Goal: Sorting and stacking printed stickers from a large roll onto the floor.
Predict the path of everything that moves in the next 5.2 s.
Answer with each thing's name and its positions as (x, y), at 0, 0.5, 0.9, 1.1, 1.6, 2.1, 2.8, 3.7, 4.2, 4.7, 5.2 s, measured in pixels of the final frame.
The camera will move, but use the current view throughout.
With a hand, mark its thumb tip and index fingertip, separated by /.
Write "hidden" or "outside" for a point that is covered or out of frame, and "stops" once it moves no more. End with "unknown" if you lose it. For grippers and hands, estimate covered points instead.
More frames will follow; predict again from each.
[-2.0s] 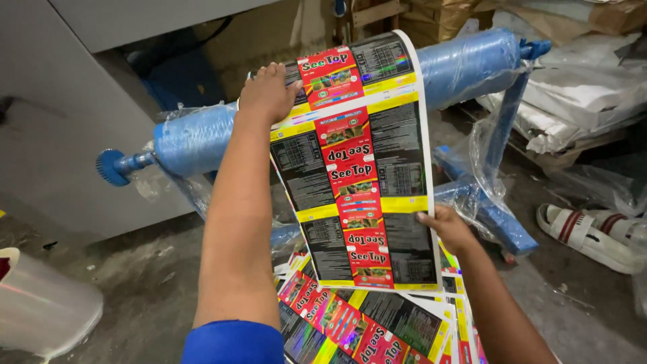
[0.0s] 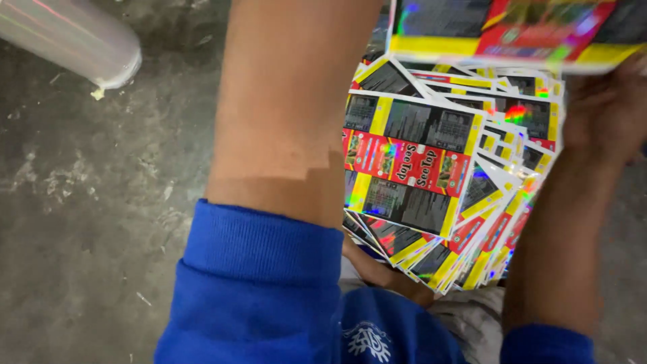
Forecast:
SeeTop sticker sheet: (526, 25) (479, 3) (516, 40) (479, 59) (408, 162) (371, 180) (371, 180) (371, 180) hidden hidden hidden
SeeTop sticker sheet: outside outside outside outside outside outside outside (456, 18) (388, 161) stops
right hand: (629, 67)/(622, 53) (572, 77)/(552, 47) (630, 77)/(624, 52) (567, 100)/(563, 87) (480, 126)/(477, 116) outside (560, 37)/(547, 15) (506, 114)/(502, 108) (528, 0)/outside outside (564, 142)/(578, 107)

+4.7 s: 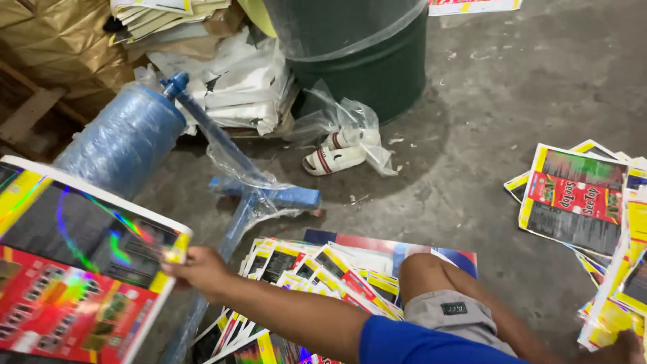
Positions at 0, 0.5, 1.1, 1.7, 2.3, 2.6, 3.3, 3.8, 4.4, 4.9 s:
SeeTop sticker sheet: (56, 288) (131, 317) (134, 356) outside outside outside outside outside hidden hidden
SeeTop sticker sheet: hidden hidden outside outside outside (0, 297) outside outside outside outside
SeeTop sticker sheet: hidden hidden hidden hidden hidden hidden outside outside outside (36, 293)
right hand: (162, 266)/(164, 266) (280, 271)/(264, 254) (251, 247)/(248, 249) (284, 319)/(279, 317) (92, 226)/(91, 221) (179, 261)/(179, 259) (236, 289)/(227, 287) (254, 298)/(248, 296) (129, 239)/(118, 246) (215, 253)/(209, 270)

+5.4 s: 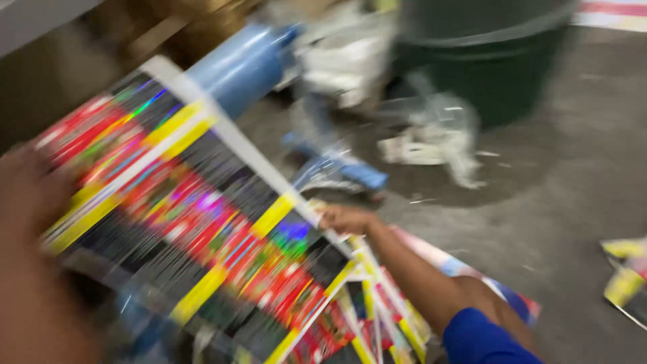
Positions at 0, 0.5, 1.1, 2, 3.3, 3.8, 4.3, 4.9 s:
roll of printed stickers on blue roller: (147, 146) (139, 155) (147, 160) (142, 158) (138, 154) (132, 157) (144, 162) (140, 153)
SeeTop sticker sheet: (233, 253) (261, 269) (295, 338) outside outside hidden hidden hidden
SeeTop sticker sheet: hidden (119, 133) (124, 139) (191, 211) (284, 331) outside stops
SeeTop sticker sheet: hidden hidden hidden hidden (123, 133) (133, 149) (201, 212) (258, 265)
right hand: (325, 229)/(314, 218) (339, 218)/(328, 214) (326, 275)/(322, 266) (319, 235)/(320, 236) (326, 276)/(319, 274) (233, 146)/(233, 145) (325, 247)/(322, 248) (324, 221)/(318, 217)

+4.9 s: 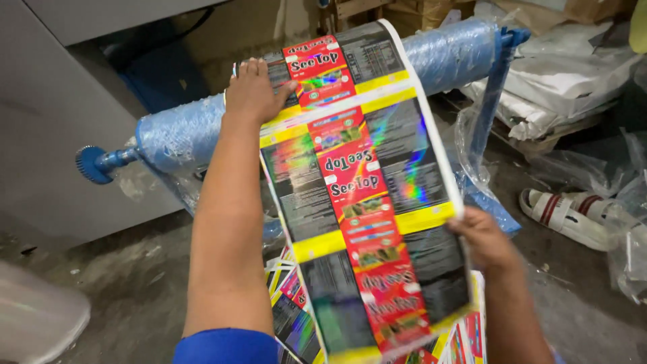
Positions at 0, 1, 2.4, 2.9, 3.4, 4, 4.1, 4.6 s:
SeeTop sticker sheet: (372, 231) (354, 329) (354, 329) (354, 329) hidden hidden hidden hidden
SeeTop sticker sheet: (318, 71) (325, 77) (372, 237) (336, 234) (359, 336) stops
SeeTop sticker sheet: hidden hidden (318, 71) (318, 71) (329, 81) (331, 129) (340, 157) (345, 203)
left hand: (295, 85)/(259, 58) (299, 96)/(265, 69) (305, 99)/(258, 63) (315, 115)/(261, 55) (310, 98)/(272, 70) (285, 83)/(260, 57) (285, 81)/(260, 58) (300, 82)/(262, 52)
right hand: (445, 224)/(439, 218) (412, 176)/(405, 167) (449, 239)/(442, 233) (393, 245)/(391, 245) (417, 175)/(402, 174) (418, 209)/(416, 210) (426, 239)/(423, 236) (412, 227)/(410, 226)

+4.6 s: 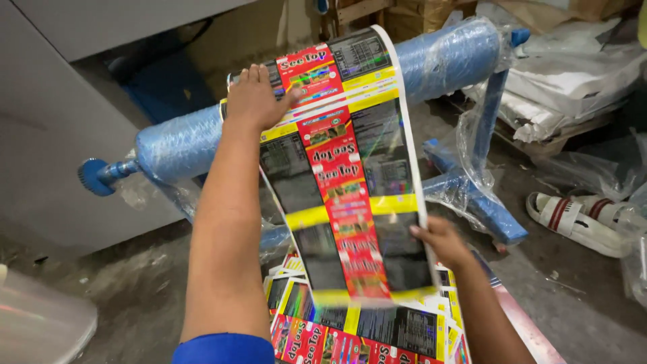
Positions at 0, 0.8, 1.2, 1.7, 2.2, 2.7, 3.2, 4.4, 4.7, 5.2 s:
SeeTop sticker sheet: (346, 207) (349, 220) (345, 210) (359, 334) (359, 334) (359, 334) (359, 334) (359, 334) hidden hidden
SeeTop sticker sheet: (308, 73) (308, 73) (308, 73) (321, 74) (327, 113) (344, 190) (368, 237) (336, 238) (370, 322) (365, 337)
SeeTop sticker sheet: hidden hidden hidden hidden hidden hidden (324, 78) (324, 78) (324, 78) (322, 101)
left hand: (297, 90)/(260, 63) (363, 82)/(326, 39) (401, 77)/(359, 30) (311, 66)/(279, 51) (305, 90)/(282, 66) (313, 78)/(285, 57) (319, 81)/(288, 54) (399, 95)/(359, 45) (341, 71)/(309, 51) (312, 93)/(284, 81)
right hand: (414, 229)/(412, 229) (417, 240)/(410, 237) (397, 240)/(397, 244) (396, 250)/(398, 249) (405, 150)/(403, 149) (418, 258)/(412, 242) (450, 243)/(441, 237) (389, 264)/(384, 259) (405, 288)/(402, 281) (407, 123)/(404, 121)

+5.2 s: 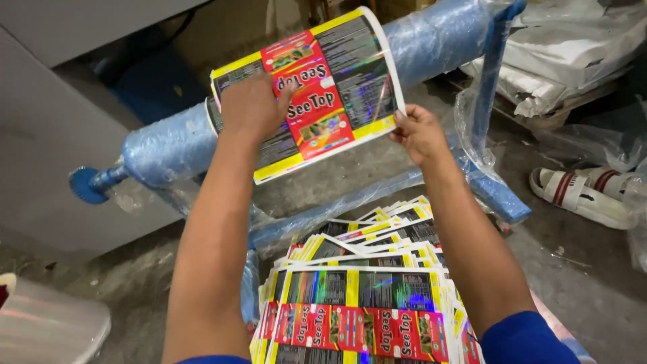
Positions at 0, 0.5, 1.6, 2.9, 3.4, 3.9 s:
SeeTop sticker sheet: (305, 96) (334, 165) (356, 222) (351, 331) stops
SeeTop sticker sheet: hidden hidden (296, 75) (310, 90) (331, 142) (347, 191)
left hand: (296, 88)/(267, 77) (295, 77)/(269, 57) (380, 68)/(340, 26) (313, 88)/(277, 70) (303, 76)/(275, 53) (303, 68)/(274, 49)
right hand: (399, 113)/(396, 111) (446, 232)/(443, 229) (433, 253)/(428, 249) (413, 121)/(401, 121) (438, 215)/(435, 214) (411, 217)/(406, 210)

